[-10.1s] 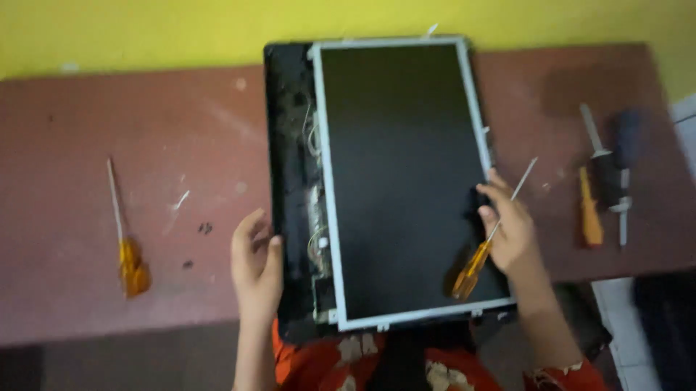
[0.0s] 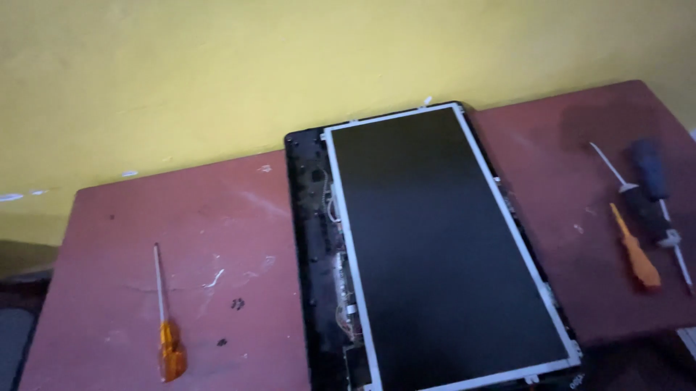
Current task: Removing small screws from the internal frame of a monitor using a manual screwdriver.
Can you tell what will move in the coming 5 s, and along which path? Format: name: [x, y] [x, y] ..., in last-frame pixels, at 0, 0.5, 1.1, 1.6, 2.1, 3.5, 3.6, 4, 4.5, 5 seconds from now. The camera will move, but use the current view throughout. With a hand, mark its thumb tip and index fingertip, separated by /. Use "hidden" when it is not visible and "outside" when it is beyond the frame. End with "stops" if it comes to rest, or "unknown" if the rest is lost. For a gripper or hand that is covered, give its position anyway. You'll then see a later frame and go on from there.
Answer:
long screwdriver with amber handle: hidden hidden [437, 367] [456, 388] outside [519, 380] [504, 374] [470, 378] [463, 384] outside
small black screw: hidden hidden hidden hidden [353, 387] hidden hidden outside [387, 387] hidden

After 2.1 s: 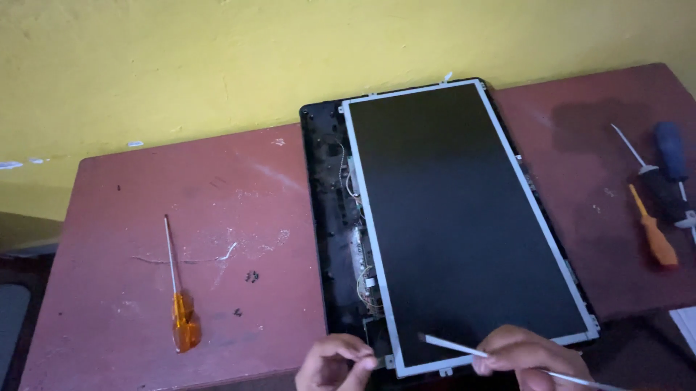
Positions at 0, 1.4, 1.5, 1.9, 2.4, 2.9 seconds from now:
long screwdriver with amber handle: [544, 371] [544, 344] [527, 339] [489, 345] [471, 356] [440, 388]
small black screw: [371, 354] hidden hidden [394, 360] [396, 359] hidden
left hand: [376, 356]/[360, 355] [417, 389]/[406, 363] outside/[387, 347] [360, 373]/[342, 345] [350, 366]/[346, 347] [375, 366]/[377, 352]
right hand: [534, 381]/[488, 359] [466, 359]/[443, 362] [455, 352]/[435, 358] [427, 352]/[416, 362] [424, 368]/[418, 367] outside/[398, 378]

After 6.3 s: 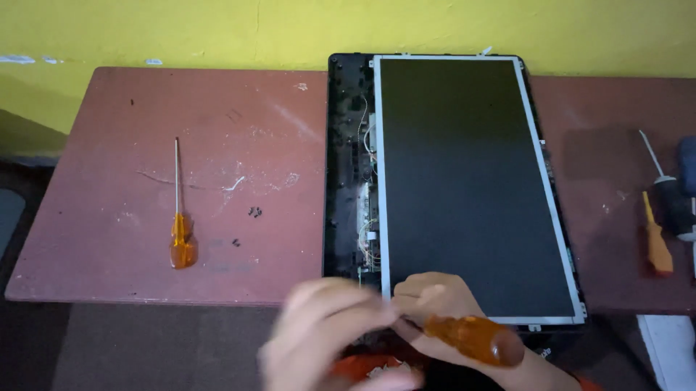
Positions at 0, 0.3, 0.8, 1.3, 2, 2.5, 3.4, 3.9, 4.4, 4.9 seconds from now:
long screwdriver with amber handle: [448, 330] [428, 339] [432, 336] [428, 327] [429, 346] [430, 325] [630, 344] [624, 343] [613, 327] [572, 349]
small black screw: hidden hidden hidden hidden hidden hidden [443, 333] [446, 344] [468, 344] hidden
left hand: [445, 376]/[423, 300] [417, 323]/[436, 299] [416, 342]/[406, 299] [420, 343]/[432, 294] [399, 322]/[428, 324] [241, 256]/[250, 236] [440, 338]/[432, 334] [443, 347]/[446, 347] [451, 347]/[459, 350] [431, 334]/[431, 333]
right hand: [383, 314]/[411, 324] [412, 321]/[425, 328] [387, 317]/[414, 327] [405, 329]/[413, 299] [396, 316]/[404, 322] [383, 315]/[400, 328] [527, 339]/[498, 337] [531, 345]/[501, 343] [524, 336]/[497, 339] [488, 334]/[468, 339]

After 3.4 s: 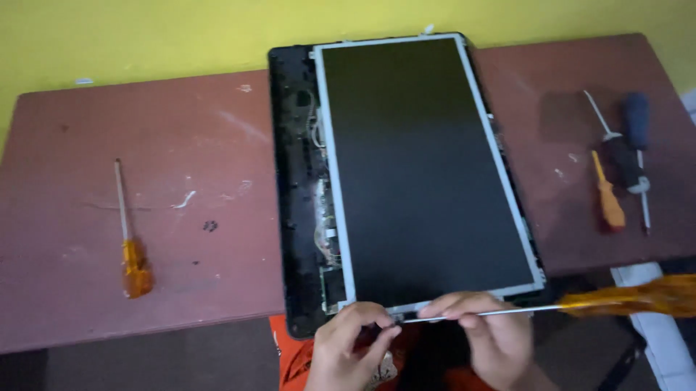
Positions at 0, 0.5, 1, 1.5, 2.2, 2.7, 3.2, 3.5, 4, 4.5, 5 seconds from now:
long screwdriver with amber handle: [565, 306] [563, 306] [552, 290] [517, 318] [630, 299] [624, 297] [620, 322] [613, 330] [585, 358] [587, 358] [566, 320]
small black screw: [398, 321] [407, 331] [422, 329] hidden hidden hidden hidden [514, 297] hidden hidden hidden
left hand: [396, 327]/[386, 324] [404, 334]/[406, 334] [408, 335]/[416, 336] [391, 323]/[389, 323] [493, 304]/[492, 308] [500, 301]/[507, 296] [496, 301]/[510, 296] [502, 309]/[509, 301] [495, 301]/[518, 303] [509, 300]/[521, 311] [514, 303]/[529, 293]
right hand: [471, 317]/[448, 318] [477, 321]/[452, 323] [470, 313]/[449, 319] [437, 317]/[422, 324] [537, 298]/[512, 306] [542, 297]/[527, 302] [534, 302]/[514, 301] [528, 305]/[525, 308] [532, 320]/[515, 304] [508, 315]/[543, 323] [528, 312]/[521, 312]

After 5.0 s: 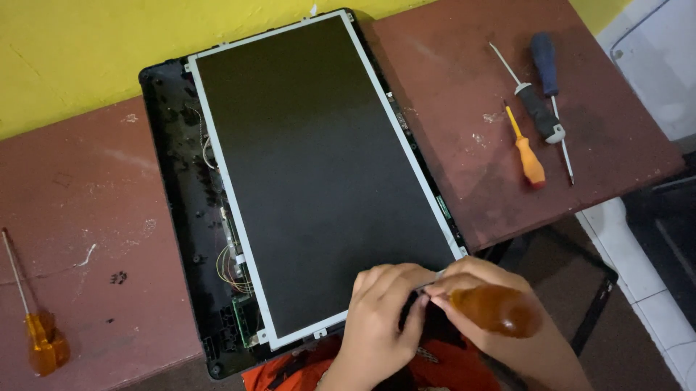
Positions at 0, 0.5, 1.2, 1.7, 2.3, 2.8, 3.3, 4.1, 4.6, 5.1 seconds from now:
long screwdriver with amber handle: [474, 303] [499, 330] [528, 299] [515, 293] [550, 215] [521, 245] [580, 292] [604, 307] [632, 285] [601, 268]
small black screw: [110, 320] [110, 320] [110, 320] hidden hidden hidden hidden [416, 313] [454, 284] [466, 264]
left hand: [422, 296]/[433, 283] [402, 301]/[435, 296] [90, 356]/[87, 337] [114, 321]/[109, 324] [186, 325]/[196, 328] [169, 286]/[173, 283] [391, 321]/[391, 317] [414, 314]/[415, 312] [446, 287]/[455, 273] [423, 280]/[430, 254]
right hand: [438, 301]/[430, 303] [445, 306]/[434, 306] [456, 283]/[489, 312] [462, 274]/[477, 312] [489, 214]/[467, 207] [463, 250]/[437, 240] [498, 321]/[469, 311] [517, 316]/[493, 307] [548, 281]/[515, 280] [521, 259]/[498, 264]

